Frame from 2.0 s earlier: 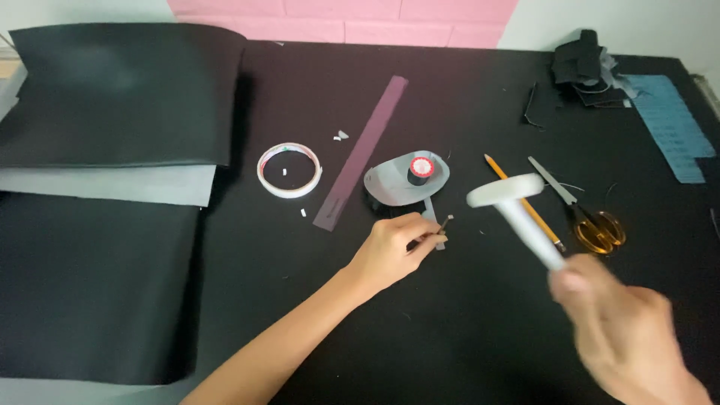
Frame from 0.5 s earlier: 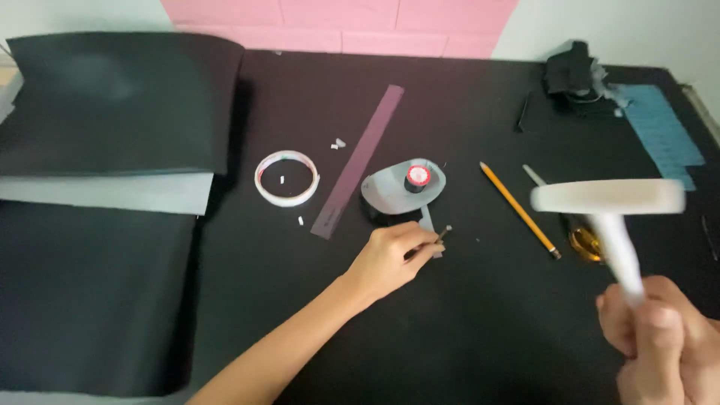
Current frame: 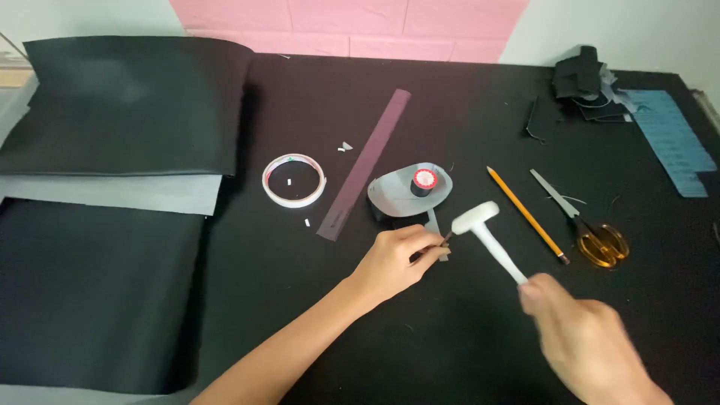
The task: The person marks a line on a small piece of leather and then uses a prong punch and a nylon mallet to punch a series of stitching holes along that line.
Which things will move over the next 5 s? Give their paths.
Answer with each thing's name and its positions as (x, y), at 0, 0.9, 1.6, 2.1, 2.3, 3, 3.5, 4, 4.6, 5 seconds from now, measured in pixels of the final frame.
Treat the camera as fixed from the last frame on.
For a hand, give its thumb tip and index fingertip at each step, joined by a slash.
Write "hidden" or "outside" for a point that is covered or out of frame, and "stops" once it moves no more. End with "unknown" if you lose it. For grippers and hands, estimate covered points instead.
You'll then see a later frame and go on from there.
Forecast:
white nylon mallet: (501, 254) (504, 234) (509, 240) stops
metal prong punch: (444, 241) (446, 242) (448, 245) (448, 250) (453, 234) (452, 220) (464, 219) (439, 251) (451, 248) (450, 252)
small black leather piece: (422, 241) (422, 242) (422, 244) (417, 254) (420, 254) (431, 251) (428, 254) (414, 254) stops
left hand: (444, 253)/(441, 249) (445, 256)/(440, 251) (446, 251)/(438, 259) (423, 267)/(427, 249) (425, 266)/(428, 252) (451, 262)/(441, 250) (437, 249)/(435, 255) (428, 261)/(428, 247) (461, 248)/(457, 250) (454, 262)/(452, 254)
right hand: (548, 310)/(538, 309) (515, 253)/(524, 238) (441, 245)/(443, 247) (435, 259)/(440, 259) (437, 250)/(442, 250) (446, 229)/(438, 216) (444, 246)/(454, 232) (431, 264)/(435, 263) (428, 260)/(444, 268) (512, 251)/(535, 215)

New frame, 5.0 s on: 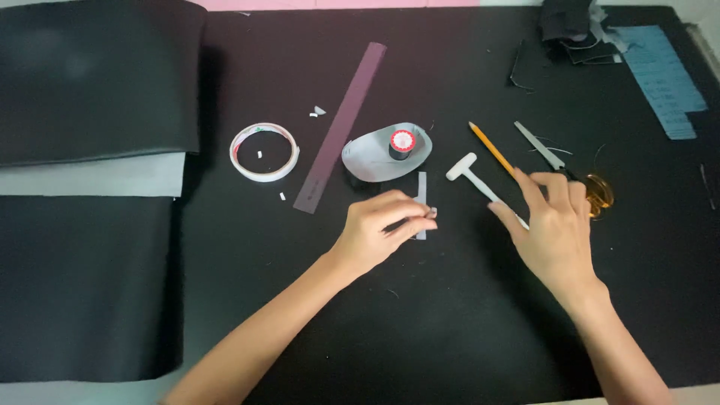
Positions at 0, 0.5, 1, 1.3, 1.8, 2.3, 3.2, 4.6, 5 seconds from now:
white nylon mallet: (492, 197) (503, 186) (486, 205) (485, 208) (485, 217) (484, 214) (484, 213) (509, 190) (510, 202)
left hand: (434, 225)/(432, 216) (427, 226)/(423, 216) (428, 225)/(422, 219) (427, 225)/(421, 219) (430, 231)/(428, 225) (427, 226)/(422, 224) (428, 231)/(425, 226) (428, 230)/(421, 228) (417, 228)/(412, 219)
right hand: (496, 208)/(519, 169) (534, 215)/(530, 190) (524, 242)/(510, 216) (528, 245)/(516, 214) (527, 249)/(506, 225) (533, 246)/(513, 215) (532, 252)/(512, 223) (528, 214)/(522, 204) (433, 236)/(437, 206)

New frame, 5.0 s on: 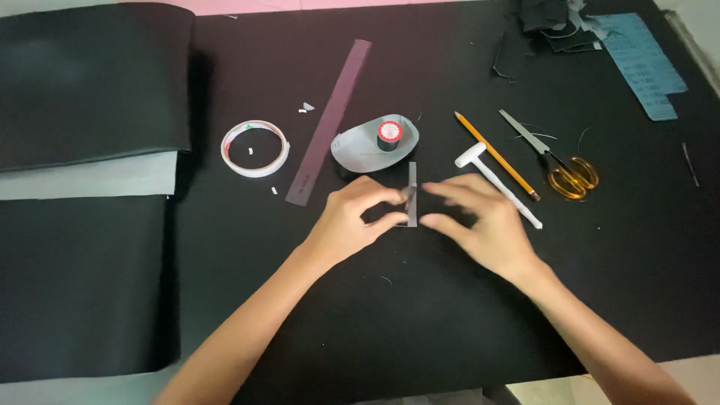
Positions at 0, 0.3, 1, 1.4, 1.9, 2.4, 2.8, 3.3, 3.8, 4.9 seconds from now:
metal prong punch: (407, 199) (408, 200) (437, 179) (430, 198) (429, 201) (436, 201) (446, 201) (445, 199) (432, 202) (429, 191)
small black leather piece: (390, 209) (391, 211) (394, 212) (390, 224) (386, 231) (396, 243) (394, 238) (393, 236) (398, 247) (376, 249)
left hand: (406, 213)/(401, 204) (393, 229)/(395, 229) (392, 217)/(389, 182) (416, 236)/(388, 179) (418, 238)/(406, 211) (414, 241)/(411, 215) (415, 241)/(415, 221) (415, 241)/(408, 232) (410, 244)/(409, 228) (378, 227)/(379, 179)
right hand: (422, 219)/(425, 190) (400, 210)/(407, 210) (422, 188)/(422, 183) (422, 198)/(416, 192) (420, 204)/(418, 193) (421, 212)/(423, 199) (421, 212)/(421, 202) (432, 206)/(433, 196) (425, 203)/(424, 197) (414, 202)/(424, 187)

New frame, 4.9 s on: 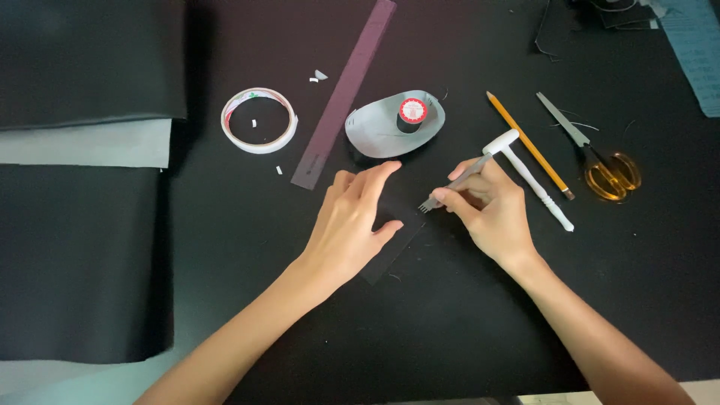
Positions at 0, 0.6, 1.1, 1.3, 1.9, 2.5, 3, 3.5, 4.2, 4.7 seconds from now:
metal prong punch: (454, 183) (461, 190) (464, 205) (460, 207) (460, 207) (460, 207) (458, 203) (459, 205) (453, 206) (439, 212)
small black leather piece: (388, 243) (388, 221) (376, 223) stops
left hand: (393, 219)/(399, 167) (396, 245)/(395, 226) (381, 241)/(397, 232) (382, 242)/(398, 231) (381, 236)/(396, 226) (380, 232)/(395, 226) (378, 236)/(396, 227) (382, 246)/(397, 230) (378, 234)/(394, 228) (379, 237)/(395, 229)
right hand: (436, 194)/(449, 179) (438, 198)/(451, 189) (438, 208)/(453, 208) (435, 212)/(451, 211) (434, 213)/(446, 213) (434, 212)/(446, 213) (432, 211)/(440, 211) (431, 212)/(440, 215) (425, 213)/(431, 213) (416, 218)/(421, 221)

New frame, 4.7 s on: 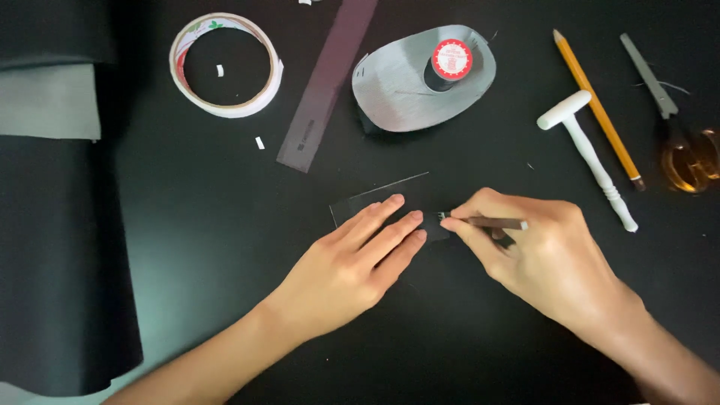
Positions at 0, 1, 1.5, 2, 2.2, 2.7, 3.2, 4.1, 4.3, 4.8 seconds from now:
white nylon mallet: (589, 156) (589, 156) (589, 156) (589, 156) (589, 156) (578, 160) (571, 186) (550, 213) (664, 226) (598, 198)
metal prong punch: (483, 222) (469, 218) (484, 219) (466, 220) (458, 232) (452, 236) (459, 216) (461, 216) (469, 212) (473, 213)
left hand: (396, 244)/(418, 238) (403, 254)/(420, 241) (403, 248)/(417, 243) (408, 255)/(419, 247) (460, 248)/(473, 219) (470, 253)/(466, 219) (467, 238)/(458, 227) (468, 236)/(458, 225) (469, 237)/(458, 231) (472, 239)/(462, 232)
right hand: (450, 227)/(456, 231) (448, 237)/(448, 221) (453, 232)/(449, 227) (448, 232)/(444, 225) (455, 235)/(442, 227) (590, 197)/(607, 186) (609, 225)/(593, 217) (592, 289)/(577, 259) (670, 282)/(656, 259) (625, 261)/(618, 249)

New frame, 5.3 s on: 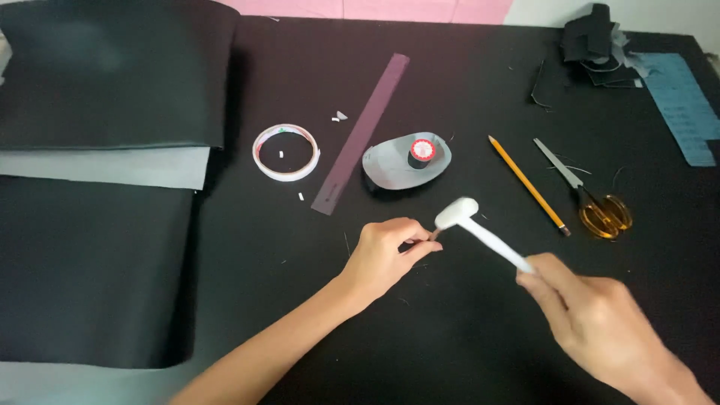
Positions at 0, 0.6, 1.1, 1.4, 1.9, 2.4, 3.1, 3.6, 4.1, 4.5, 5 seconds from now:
white nylon mallet: (495, 244) (628, 230) (504, 207) stops
metal prong punch: (434, 235) (439, 231) (437, 232) (438, 230) (450, 232) (477, 213) (474, 228) (492, 239) (498, 248) (481, 228) (461, 225)
small black leather piece: (390, 242) (390, 242) (390, 242) (390, 242) (396, 242) (395, 247) (407, 246) (419, 260) (420, 258) (400, 273) (400, 265)
left hand: (437, 250)/(432, 242) (442, 247)/(434, 242) (439, 248)/(427, 244) (439, 246)/(425, 244) (417, 255)/(412, 246) (422, 265)/(414, 253) (415, 240)/(422, 236) (427, 246)/(425, 233) (431, 248)/(429, 238) (415, 255)/(420, 205) (408, 291)/(405, 259)
right hand: (526, 292)/(524, 281) (618, 274)/(596, 274) (528, 233)/(521, 235) (471, 239)/(470, 199) (429, 240)/(430, 235) (445, 223)/(444, 219) (446, 260)/(443, 221) (449, 254)/(448, 257) (450, 257)/(452, 253) (479, 213)/(451, 219) (459, 215)/(450, 225)

